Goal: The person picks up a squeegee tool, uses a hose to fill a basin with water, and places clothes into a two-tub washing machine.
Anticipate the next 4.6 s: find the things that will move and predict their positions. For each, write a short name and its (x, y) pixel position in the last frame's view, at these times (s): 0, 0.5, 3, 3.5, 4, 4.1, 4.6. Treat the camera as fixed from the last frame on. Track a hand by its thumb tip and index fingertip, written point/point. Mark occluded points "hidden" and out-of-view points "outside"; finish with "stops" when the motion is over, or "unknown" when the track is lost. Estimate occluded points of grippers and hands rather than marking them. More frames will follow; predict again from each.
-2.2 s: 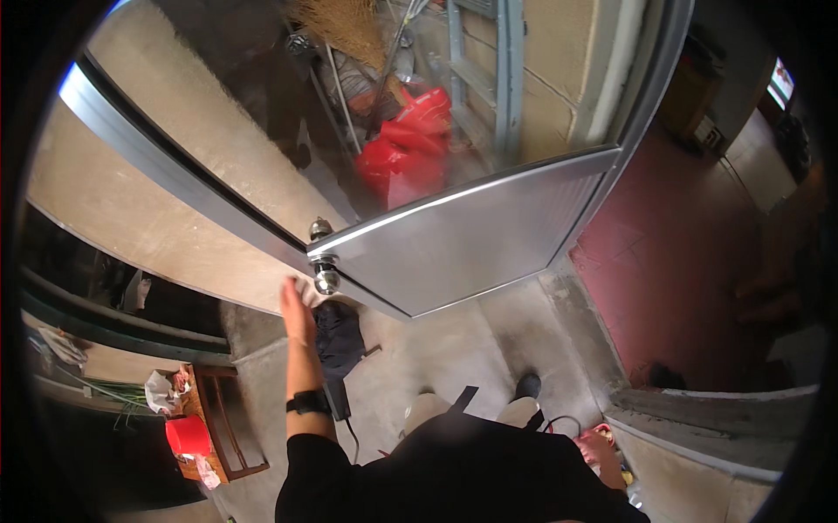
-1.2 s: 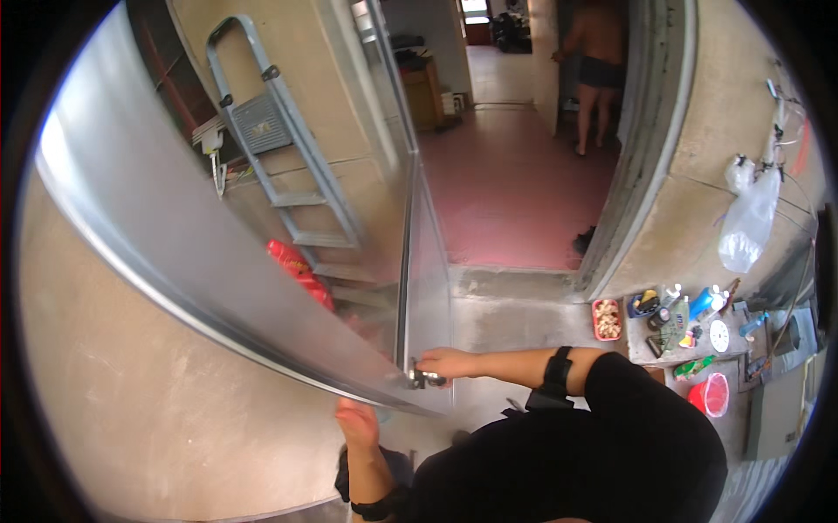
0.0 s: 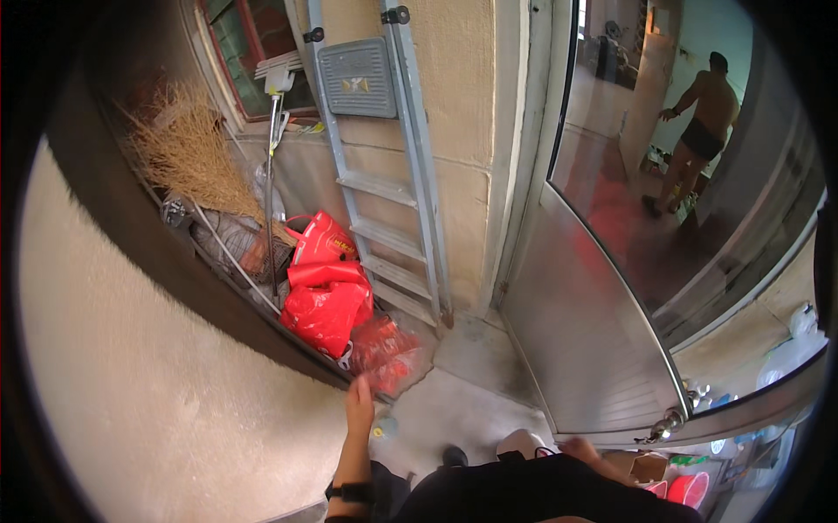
aluminium door with glass panel: (635, 281) (598, 223) stops
white and yellow sponge squeegee mop: (271, 177) (271, 177) (226, 129) (361, 190) (500, 296) (502, 343) (542, 481)
left hand: (362, 377)/(370, 373) (291, 212)/(294, 214) (209, 17)/(206, 21) outside (443, 233)/(450, 224) (457, 281)/(467, 271) (504, 417)/(515, 418)
right hand: (558, 444)/(564, 448) (501, 177)/(504, 152) (453, 38)/(448, 20) (447, 280)/(439, 230) (563, 393)/(573, 391) (579, 425)/(586, 424) outside

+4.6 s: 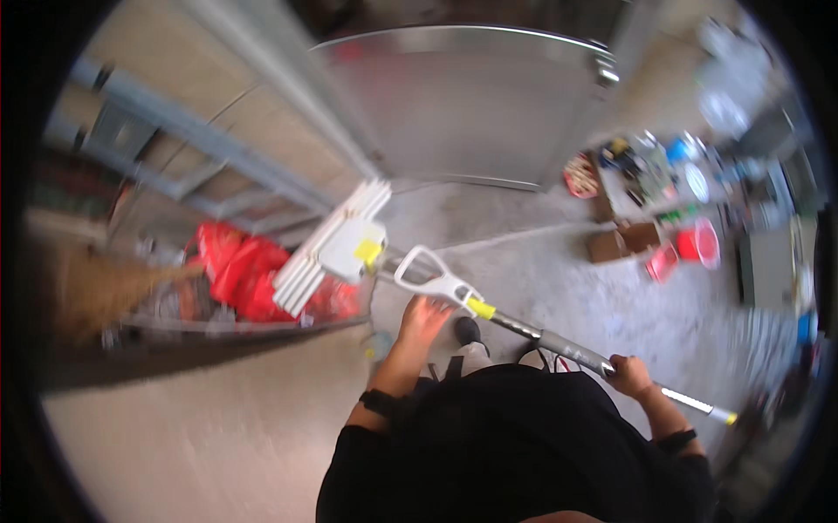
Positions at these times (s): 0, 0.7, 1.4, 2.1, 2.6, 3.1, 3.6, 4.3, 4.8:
aluminium door with glass panel: (461, 65) (461, 65) (397, 47) (368, 182) stops
white and yellow sponge squeegee mop: (511, 323) (628, 425) (647, 435) (703, 374) (763, 311) (759, 288) (777, 259) (774, 233) (792, 214)
left hand: (427, 283)/(441, 276) (570, 162)/(561, 151) (544, 68)/(531, 67) (607, 241)/(596, 239) (766, 305)/(763, 311) (756, 273)/(750, 272) (761, 237)/(756, 232) (766, 241)/(764, 241) (771, 204)/(770, 207)
right hand: (610, 370)/(614, 366) (606, 472)/(607, 472) (620, 470)/(624, 474) (685, 430)/(683, 432) (757, 368)/(759, 367) (759, 381)/(760, 390) (797, 343)/(801, 347) (799, 267)/(797, 261) (819, 248)/(819, 240)

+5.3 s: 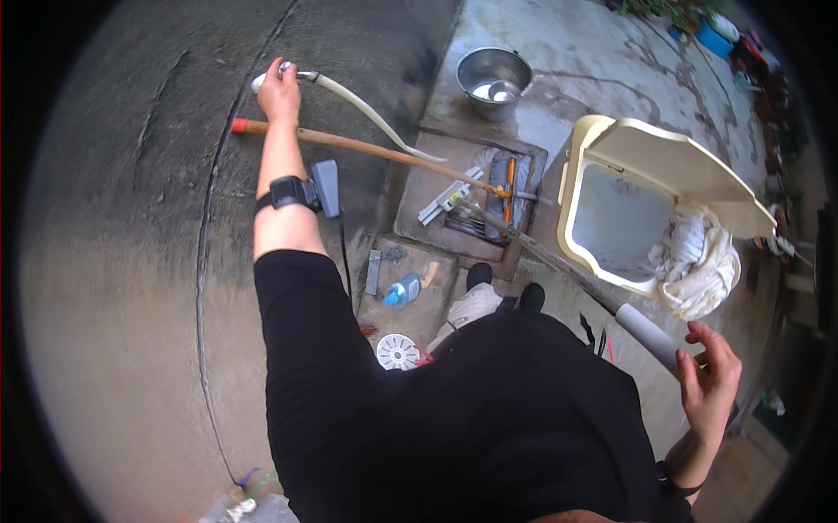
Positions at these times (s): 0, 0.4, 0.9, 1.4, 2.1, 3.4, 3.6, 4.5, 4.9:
white and yellow sponge squeegee mop: (550, 259) (535, 244) (536, 241) (540, 244) (541, 242) (558, 268) stops
white rubber hose: (367, 110) (367, 110) (374, 112) (378, 119) (386, 113) (363, 134) (369, 134) (360, 136) (358, 138)
left hand: (293, 64)/(288, 60) (310, 42)/(312, 45) (393, 118)/(386, 111) (400, 124)/(396, 123) (414, 112)/(412, 112) (386, 147)/(385, 145) (392, 141)/(389, 139) (379, 150)/(377, 148) (377, 153)/(374, 150)
right hand: (687, 353)/(696, 327) (701, 344)/(710, 322) (703, 346)/(712, 327) (699, 355)/(712, 336) (700, 351)/(713, 333) (692, 369)/(699, 358) stops

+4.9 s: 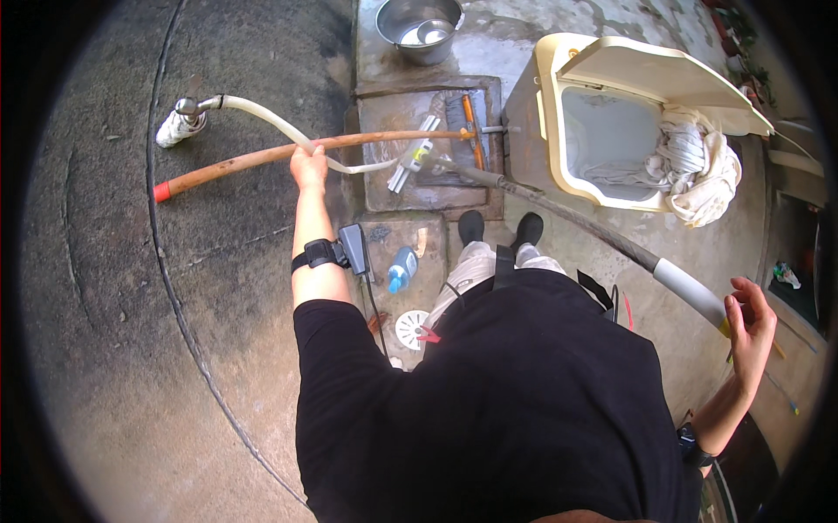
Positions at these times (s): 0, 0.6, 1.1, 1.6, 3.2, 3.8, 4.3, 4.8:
white and yellow sponge squeegee mop: (563, 212) (604, 219) (678, 257) (701, 270) (566, 198) stops
white rubber hose: (296, 136) (301, 140) (332, 137) (353, 132) (300, 128) (304, 128) (309, 121) (299, 132)
left hand: (322, 143)/(318, 141) (326, 135)/(326, 141) (316, 120)/(314, 119) (333, 107)/(331, 106) (326, 132)/(321, 131) (329, 128)/(325, 127) (334, 118)/(330, 119) (325, 135)/(321, 134)
right hand: (732, 296)/(737, 281) (725, 293)/(731, 278) (719, 285)/(727, 273) (722, 279)/(730, 270) (744, 274)/(747, 263) stops

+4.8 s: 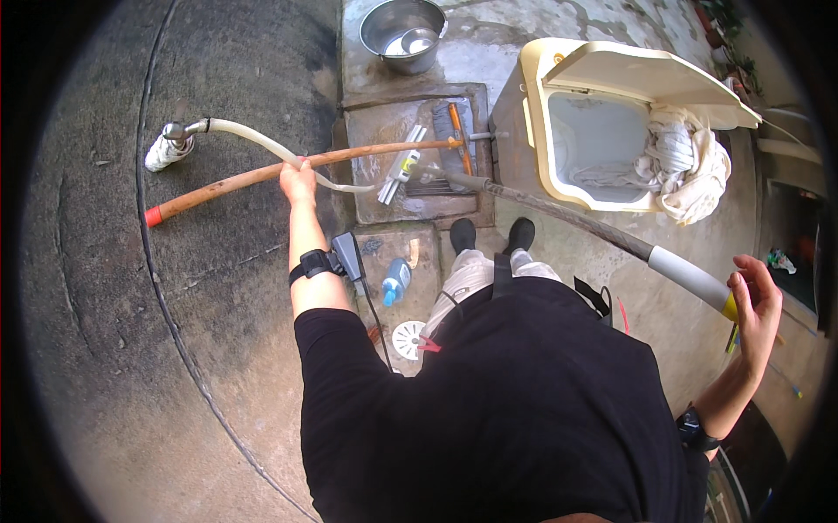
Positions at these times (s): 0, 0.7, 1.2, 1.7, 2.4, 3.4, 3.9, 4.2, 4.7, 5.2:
white rubber hose: (284, 154) (284, 155) (294, 143) (282, 155) (282, 153) (289, 150) (279, 162) (287, 152) (278, 154) (287, 135)
left hand: (310, 156)/(306, 155) (308, 157)/(304, 157) (318, 138)/(313, 136) (307, 159)/(303, 158) (311, 156)/(306, 156) (315, 145)/(311, 145) (304, 164)/(301, 162) (310, 150)/(307, 149) (307, 156)/(303, 156) (197, 88)/(176, 88)

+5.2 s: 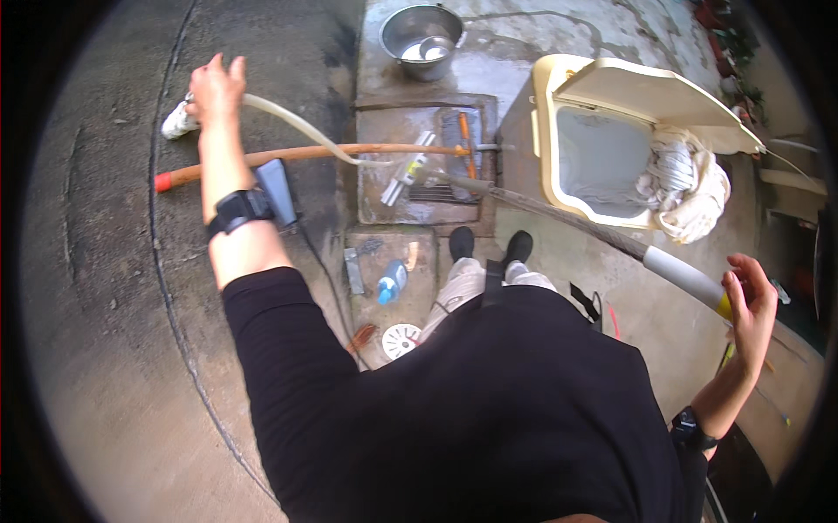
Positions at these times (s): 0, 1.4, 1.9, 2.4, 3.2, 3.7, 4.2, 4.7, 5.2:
white and yellow sponge squeegee mop: (555, 214) (528, 240) (630, 300) (660, 381) (673, 439) (674, 448) (683, 445) (715, 427) (719, 433)
left hand: (227, 63)/(206, 61) (501, 213)/(491, 215) (592, 284)/(590, 278) (669, 344)/(680, 318) (580, 267)/(576, 255) (656, 273)/(653, 264) (657, 298)/(654, 290) (690, 315)/(682, 311) (719, 329)/(714, 342)
right hand: (726, 266)/(729, 255) (750, 388)/(760, 375) unknown

